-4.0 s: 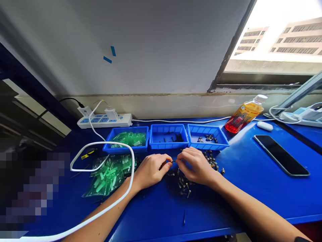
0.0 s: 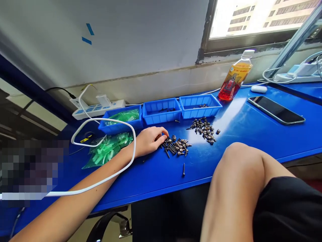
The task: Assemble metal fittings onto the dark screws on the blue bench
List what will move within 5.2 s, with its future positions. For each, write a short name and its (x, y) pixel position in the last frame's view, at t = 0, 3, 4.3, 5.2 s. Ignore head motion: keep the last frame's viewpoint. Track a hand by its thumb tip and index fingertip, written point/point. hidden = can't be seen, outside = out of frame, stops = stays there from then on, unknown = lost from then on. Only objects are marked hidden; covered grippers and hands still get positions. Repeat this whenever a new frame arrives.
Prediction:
left hand: (166, 137)/(168, 138) (160, 133)/(159, 133) (162, 129)/(160, 136) (162, 130)/(163, 133)

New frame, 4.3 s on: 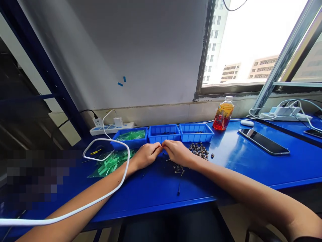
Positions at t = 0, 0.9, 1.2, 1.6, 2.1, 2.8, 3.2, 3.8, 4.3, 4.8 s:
right hand: (165, 149)/(161, 150) (165, 148)/(166, 152) (164, 149)/(166, 153) (164, 151)/(163, 147) (164, 149)/(165, 152) (165, 150)/(164, 149) (165, 149)/(167, 152) (167, 150)/(164, 149) (166, 148)/(167, 152) (166, 149)/(166, 150)

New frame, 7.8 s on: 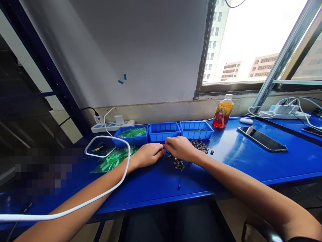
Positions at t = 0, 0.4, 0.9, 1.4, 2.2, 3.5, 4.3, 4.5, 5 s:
dark screw with metal fitting: (164, 147) (164, 148) (164, 147) (164, 147) (165, 147) (166, 141) (179, 128) hidden hidden
right hand: (165, 145)/(166, 147) (166, 146)/(165, 146) (167, 145)/(165, 146) (167, 145)/(167, 147) (167, 145)/(169, 149) (168, 141)/(167, 142) (181, 127)/(178, 128) (179, 129)/(177, 128) (172, 156)/(169, 156)

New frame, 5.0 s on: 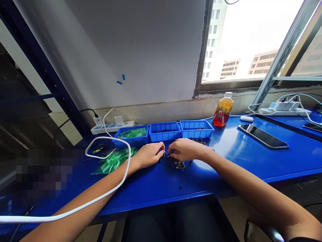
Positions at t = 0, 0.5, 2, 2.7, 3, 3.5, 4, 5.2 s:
dark screw: (169, 155) (168, 149) (165, 146) (165, 146) (165, 145) stops
left hand: (163, 152)/(163, 153) (164, 149)/(163, 153) (164, 148)/(163, 151) (163, 148)/(162, 151) (163, 147)/(162, 150) (163, 147)/(164, 147) (162, 144)/(163, 145) (162, 145)/(162, 145)
right hand: (173, 155)/(169, 156) (172, 151)/(169, 150) (168, 148)/(165, 147) (168, 147)/(170, 150) (168, 147)/(169, 149) (167, 145)/(166, 145) stops

